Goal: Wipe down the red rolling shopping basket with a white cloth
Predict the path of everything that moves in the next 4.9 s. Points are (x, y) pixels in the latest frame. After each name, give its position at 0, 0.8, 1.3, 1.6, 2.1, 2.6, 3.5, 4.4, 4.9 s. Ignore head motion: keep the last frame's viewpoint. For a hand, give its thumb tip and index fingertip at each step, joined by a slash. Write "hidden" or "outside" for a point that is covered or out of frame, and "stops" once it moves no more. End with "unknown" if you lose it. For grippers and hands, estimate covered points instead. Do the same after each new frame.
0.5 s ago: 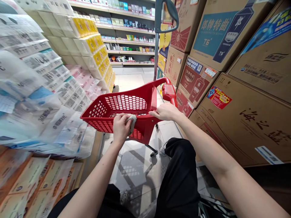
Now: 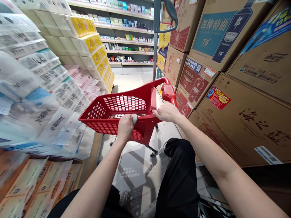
white cloth: (134, 119) (144, 116) (133, 119) (139, 119) (121, 123) (139, 118) (126, 123) (114, 128) (116, 126)
left hand: (133, 117)/(135, 117) (144, 118)/(146, 112) (134, 120)/(135, 115) (139, 119)/(140, 114) (121, 124)/(122, 118) (139, 119)/(139, 114) (133, 121)/(134, 118) (123, 125)/(124, 122) (120, 128)/(120, 124)
right hand: (153, 111)/(161, 115) (153, 106)/(158, 109) (155, 106)/(162, 110) (155, 105)/(160, 109) (157, 103)/(161, 107) (157, 103)/(162, 106) (157, 103)/(162, 106) (160, 101)/(162, 101) (154, 105)/(159, 107)

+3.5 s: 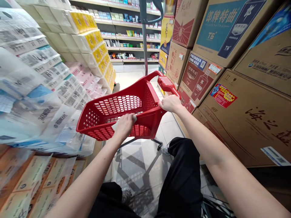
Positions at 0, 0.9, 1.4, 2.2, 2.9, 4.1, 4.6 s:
red rolling shopping basket: (125, 111) (125, 111) (128, 110) (130, 109) stops
white cloth: (127, 122) (115, 126) (116, 124) (126, 123) (132, 122) (126, 122) (108, 130)
left hand: (134, 120)/(135, 116) (124, 124)/(125, 120) (121, 126)/(121, 123) (128, 125)/(126, 120) (133, 121)/(131, 121) (127, 124)/(126, 120) (111, 132)/(111, 126)
right hand: (159, 101)/(164, 105) (162, 99)/(164, 99) (156, 104)/(161, 105) (152, 105)/(159, 108) (155, 104)/(160, 107) stops

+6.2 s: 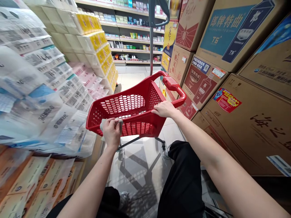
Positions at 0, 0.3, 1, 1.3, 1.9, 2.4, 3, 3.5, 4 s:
white cloth: (114, 124) (134, 127) (156, 127) (143, 124) (133, 115) (138, 117) (108, 128) (119, 128) (123, 133)
left hand: (120, 123)/(120, 121) (130, 123)/(129, 124) (157, 121)/(157, 121) (138, 118)/(137, 116) (130, 111)/(128, 109) (139, 120)/(138, 114) (109, 131)/(108, 125) (120, 131)/(118, 128) (123, 137)/(122, 131)
right hand: (152, 112)/(157, 111) (152, 111)/(157, 110) (152, 107)/(158, 110) (152, 108)/(158, 111) (152, 108)/(158, 111) (152, 108)/(158, 111) (153, 108)/(158, 111) (146, 112)/(151, 112) (144, 113)/(149, 116)

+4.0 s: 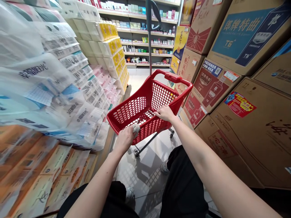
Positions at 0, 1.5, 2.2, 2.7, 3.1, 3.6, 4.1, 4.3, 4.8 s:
red rolling shopping basket: (144, 111) (148, 111) (150, 109) stops
white cloth: (135, 130) (133, 133) (139, 125) (142, 127) (144, 128) (145, 128) (145, 128) (144, 128) (148, 125)
left hand: (135, 133)/(134, 128) (132, 137)/(133, 133) (137, 119)/(136, 116) unknown

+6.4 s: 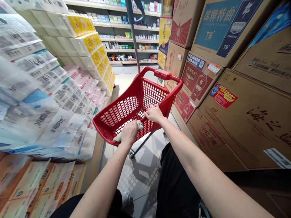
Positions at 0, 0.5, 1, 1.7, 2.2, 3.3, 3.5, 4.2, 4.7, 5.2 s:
red rolling shopping basket: (135, 111) (134, 111) (134, 111) (134, 111) (132, 111) (129, 111) (129, 111) (126, 112) stops
white cloth: (135, 127) (133, 128) (131, 129) (131, 128) (128, 128) (120, 130) (118, 129) (118, 128) (118, 129) (116, 128)
left hand: (137, 125)/(137, 123) (133, 128)/(134, 121) (132, 126)/(133, 125) (138, 125)/(136, 116) (137, 122)/(135, 119) (132, 122)/(130, 120) (129, 123)/(128, 120) (137, 128)/(130, 116) (134, 125)/(130, 119) (129, 121)/(127, 118)
right hand: (144, 112)/(147, 116) (141, 113)/(145, 117) (141, 113)/(144, 117) (141, 113)/(144, 117) (139, 113)/(142, 117) (144, 109)/(148, 111) (142, 110)/(147, 112) (140, 110)/(145, 111) (139, 110)/(144, 111) (137, 110)/(142, 112)

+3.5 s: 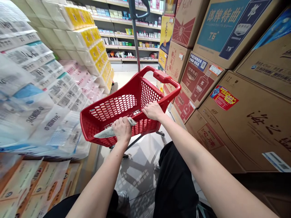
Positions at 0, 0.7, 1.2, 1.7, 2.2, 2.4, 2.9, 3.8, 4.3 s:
red rolling shopping basket: (128, 110) (125, 111) (124, 111) (124, 110) (123, 111) (124, 111) (124, 114) stops
white cloth: (116, 129) (116, 127) (117, 129) (114, 128) (115, 128) (117, 128) (96, 144) (111, 140) (106, 147)
left hand: (128, 122)/(127, 119) (136, 128)/(129, 115) (133, 124)/(129, 118) (128, 120)/(126, 117) (127, 123)/(127, 117) (128, 124)/(129, 119) (100, 146)/(98, 137) (114, 138)/(112, 135) (105, 146)/(103, 144)

